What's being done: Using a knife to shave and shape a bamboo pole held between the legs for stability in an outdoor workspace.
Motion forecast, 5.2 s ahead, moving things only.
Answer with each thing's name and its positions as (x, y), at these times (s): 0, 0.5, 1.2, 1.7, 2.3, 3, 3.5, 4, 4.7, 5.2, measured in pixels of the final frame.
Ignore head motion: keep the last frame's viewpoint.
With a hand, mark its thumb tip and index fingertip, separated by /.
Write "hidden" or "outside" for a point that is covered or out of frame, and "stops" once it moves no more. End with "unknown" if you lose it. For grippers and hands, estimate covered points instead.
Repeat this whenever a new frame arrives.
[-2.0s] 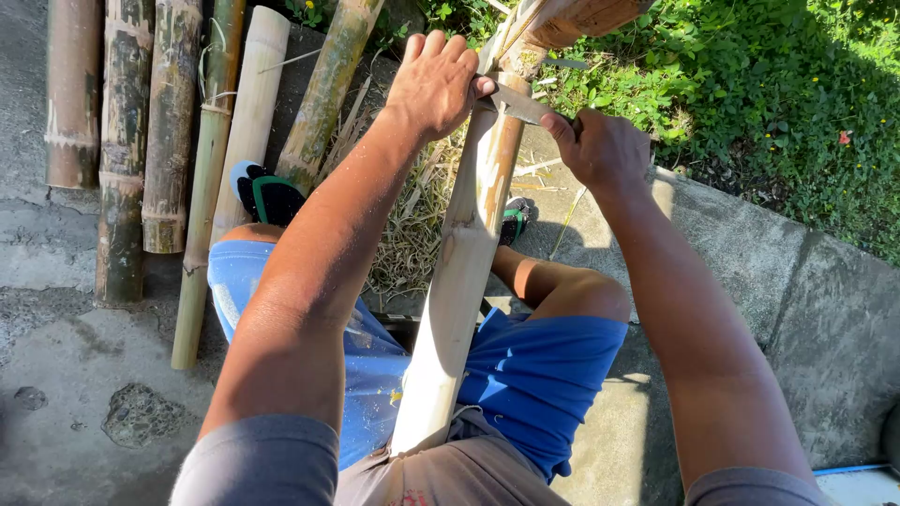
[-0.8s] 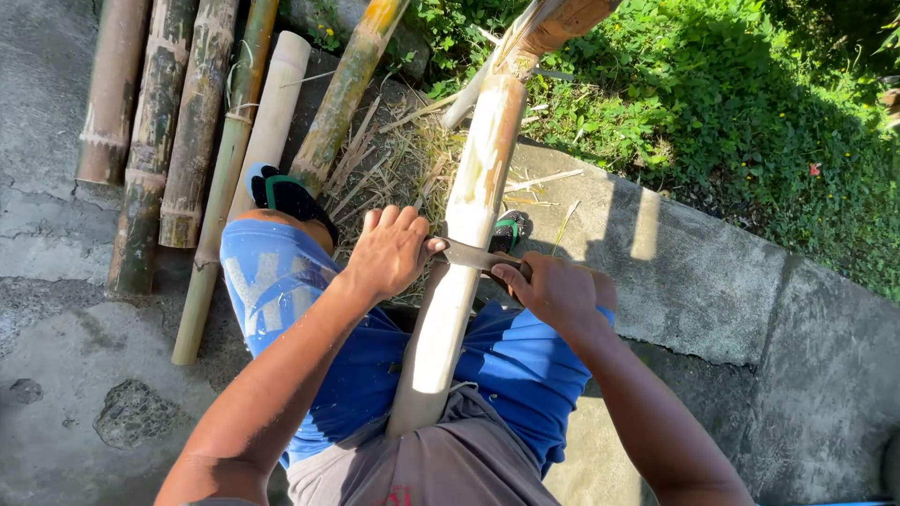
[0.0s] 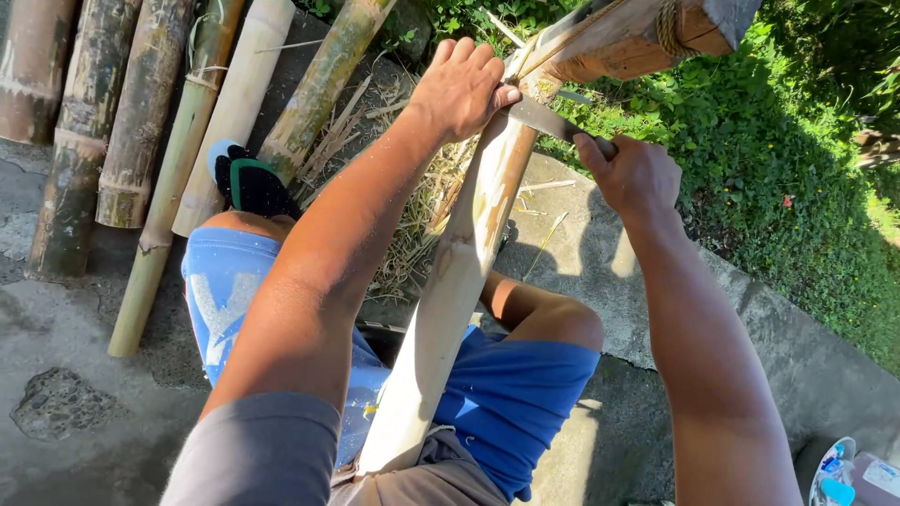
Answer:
knife with dark handle: (551, 122) (536, 166) (512, 216) (550, 124) (516, 198) (532, 137) (509, 221) (490, 258) (529, 140) (487, 261)
left hand: (519, 94)/(491, 80) (506, 137)/(478, 124) (476, 193)/(449, 176) (513, 94)/(489, 80) (482, 174)/(460, 162) (500, 98)/(472, 82) (478, 187)/(452, 165) (464, 234)/(434, 212) (510, 102)/(481, 83) (464, 234)/(437, 214)
right hand: (576, 142)/(606, 167) (560, 188)/(589, 210) (540, 233)/(571, 257) (574, 141)/(604, 166) (543, 218)/(574, 248) (554, 155)/(576, 179) (521, 239)/(543, 259) (504, 272)/(522, 286) (538, 157)/(552, 181) (499, 278)/(510, 295)

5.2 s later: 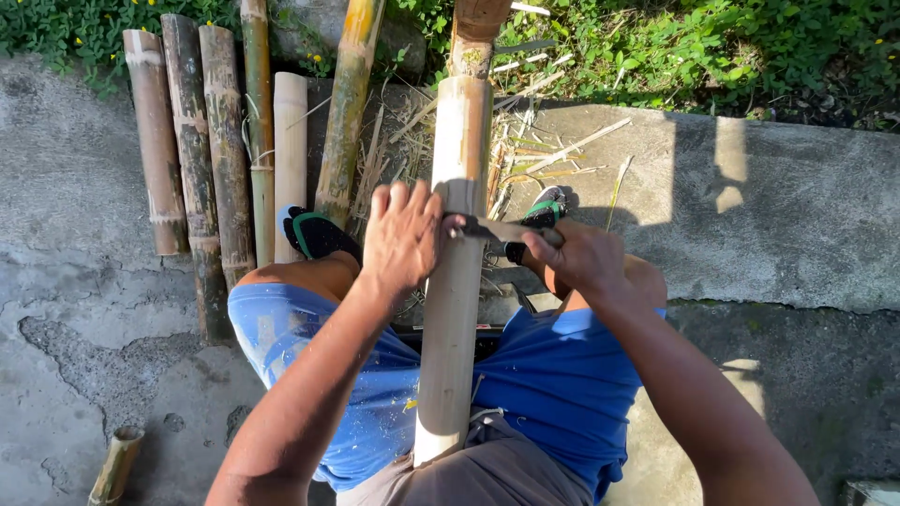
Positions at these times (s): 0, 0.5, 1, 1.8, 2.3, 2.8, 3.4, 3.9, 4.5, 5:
knife with dark handle: (503, 232) (495, 197) (497, 103) (498, 89) (492, 159) (490, 173) (489, 144) (475, 269) (487, 88) (478, 162)
left hand: (454, 215)/(429, 204) (443, 179)/(418, 168) (455, 85)/(431, 73) (454, 67)/(430, 61) (447, 142)/(426, 136) (445, 159)/(421, 146) (443, 128)/(422, 121) (431, 266)/(412, 259) (447, 68)/(417, 63) (446, 142)/(421, 142)
right hand: (528, 244)/(560, 256) (522, 211)/(551, 217) (518, 110)/(557, 135) (517, 101)/(563, 119) (511, 168)/(553, 181) (516, 174)/(543, 191) (515, 144)/(553, 159) (499, 269)/(532, 272) (507, 97)/(544, 116) (497, 173)/(530, 188)

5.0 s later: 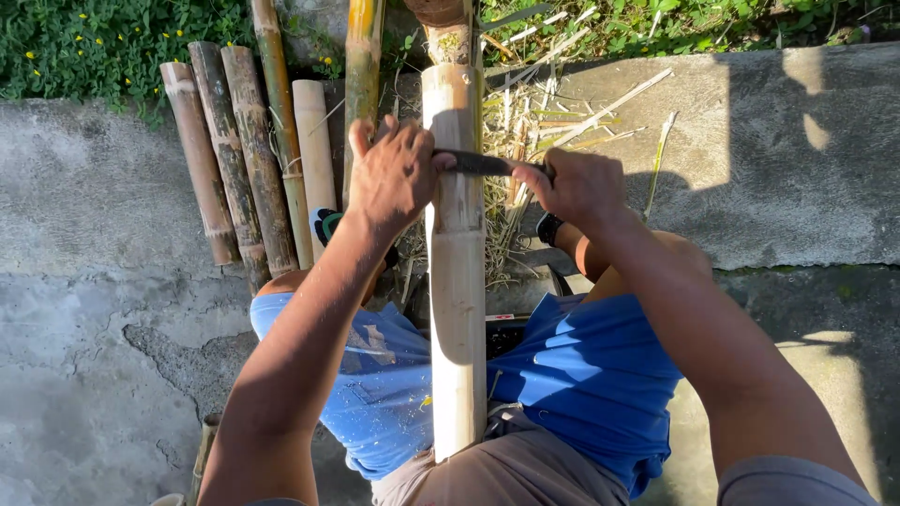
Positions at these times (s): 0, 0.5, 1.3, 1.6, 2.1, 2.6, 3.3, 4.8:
knife with dark handle: (491, 166) (484, 188) (489, 288) (492, 246) (485, 85) (489, 87) (497, 262) (578, 142)
thick partly shaved bamboo pole: (457, 263) (457, 263) (457, 263) (457, 263) (457, 263) (457, 263) (457, 263) (485, 286)
left hand: (450, 153)/(427, 155) (439, 185)/(414, 174) (442, 285)/(424, 273) (446, 239)/(424, 230) (431, 78)/(409, 63) (435, 72)/(416, 58) (451, 314)/(436, 286) (459, 242)/(407, 202)
right hand: (515, 174)/(556, 184) (509, 194)/(551, 198) (512, 295)/(550, 292) (519, 248)/(545, 248) (510, 91)/(548, 103) (513, 94)/(555, 106) (545, 283)/(565, 293) (618, 189)/(643, 213)

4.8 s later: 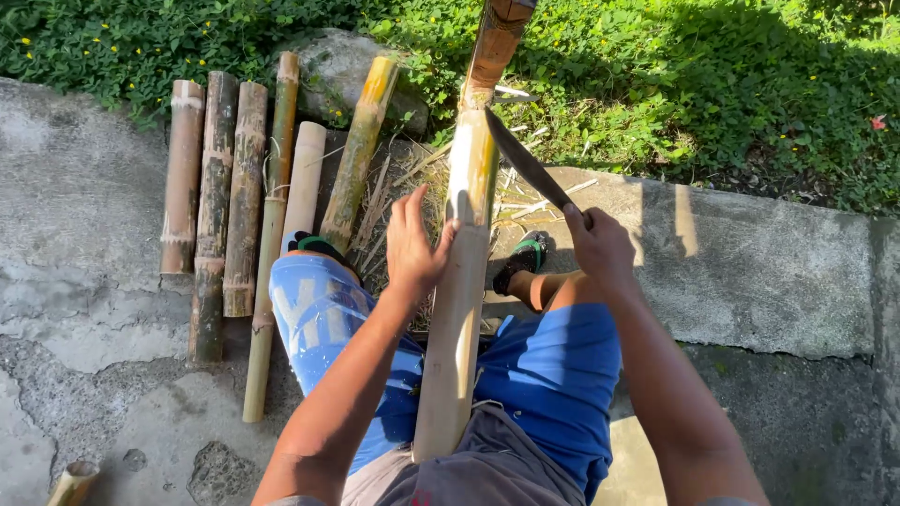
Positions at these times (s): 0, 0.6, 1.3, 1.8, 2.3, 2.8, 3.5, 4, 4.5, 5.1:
knife with dark handle: (541, 176) (496, 118) (492, 113) (495, 131) (473, 193) (495, 153) (491, 178) (487, 175) (484, 242) (487, 151)
thick partly shaved bamboo pole: (458, 281) (447, 257) stops
left hand: (457, 221)/(421, 185) (452, 101)/(440, 97) (460, 97)/(442, 98) (459, 113)/(441, 112) (427, 187)/(418, 184) (455, 137)/(440, 131) (457, 160)/(438, 155) (451, 157)/(431, 151) (442, 230)/(422, 220) (449, 144)/(437, 139)
right hand: (568, 208)/(580, 234) (513, 121)/(553, 138) (509, 117)/(549, 129) (509, 136)/(548, 149) (490, 194)/(526, 203) (509, 157)/(546, 169) (509, 185)/(542, 198) (502, 179)/(538, 194) (503, 246)/(535, 256) (504, 155)/(541, 163)

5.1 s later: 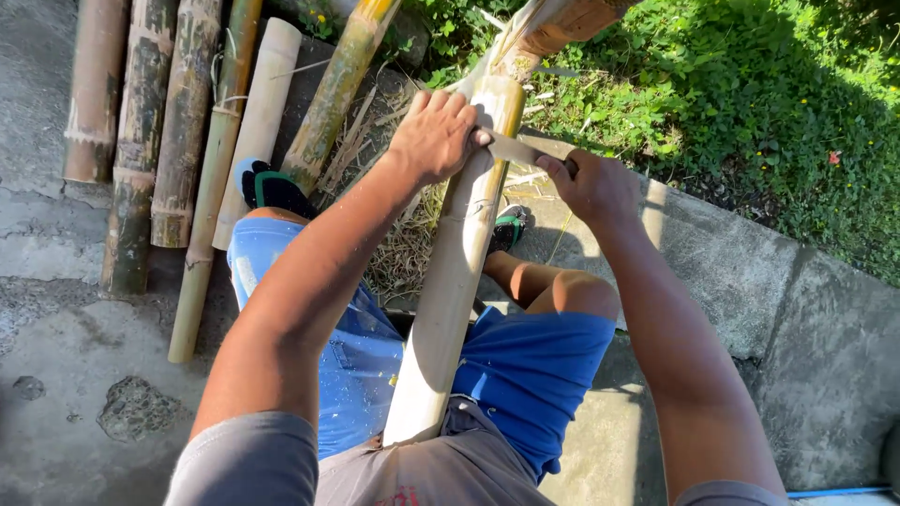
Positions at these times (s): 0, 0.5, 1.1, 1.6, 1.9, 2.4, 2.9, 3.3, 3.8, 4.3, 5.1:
knife with dark handle: (519, 152) (532, 124) (522, 187) (522, 176) (499, 240) (511, 165) (524, 104) (513, 166) (488, 258) (494, 139) (500, 136)
left hand: (480, 132)/(463, 118) (505, 103)/(484, 84) (495, 166)/(468, 154) (489, 152)/(465, 139) (462, 223)/(451, 204) (473, 149)/(457, 135) (488, 84)/(470, 71) (477, 144)/(458, 133) (443, 247)/(430, 234) (466, 113)/(448, 97) (483, 105)/(466, 96)
right hand: (539, 164)/(571, 179) (550, 141)/(578, 164) (539, 200)/(566, 216) (542, 186)/(573, 202) (522, 247)/(553, 259) (538, 176)/(568, 189) (549, 114)/(584, 132) (535, 174)/(568, 186) (510, 268)/(532, 273) (512, 152)/(530, 171) (510, 152)/(531, 175)

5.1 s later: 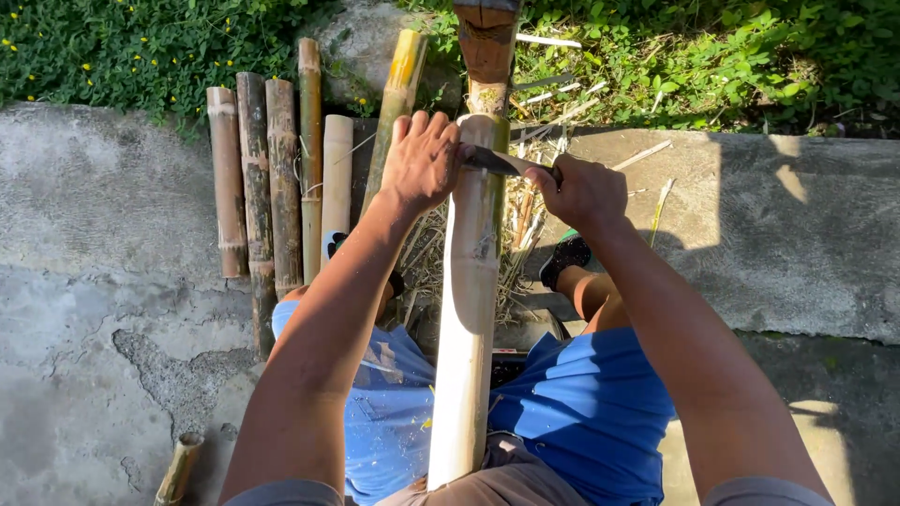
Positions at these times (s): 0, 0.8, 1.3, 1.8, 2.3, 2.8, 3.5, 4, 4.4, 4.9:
knife with dark handle: (506, 164) (499, 202) (499, 125) (501, 151) (491, 221) (486, 263) (488, 222) (487, 230) (495, 137) (489, 181)
left hand: (468, 146)/(453, 141) (460, 190)/(446, 184) (457, 109)/(440, 110) (457, 133)/(441, 132) (447, 207)/(432, 204) (441, 250)/(426, 245) (444, 203)/(430, 200) (447, 218)/(430, 213) (460, 116)/(440, 113) (459, 161)/(443, 154)
right hand: (528, 174)/(563, 188) (523, 210)/(557, 219) (521, 132)/(557, 142) (519, 157)/(555, 169) (510, 228)/(547, 237) (507, 269)/(543, 275) (508, 226)/(545, 235) (510, 237)/(539, 243) (515, 146)/(545, 160) (505, 192)/(536, 205)

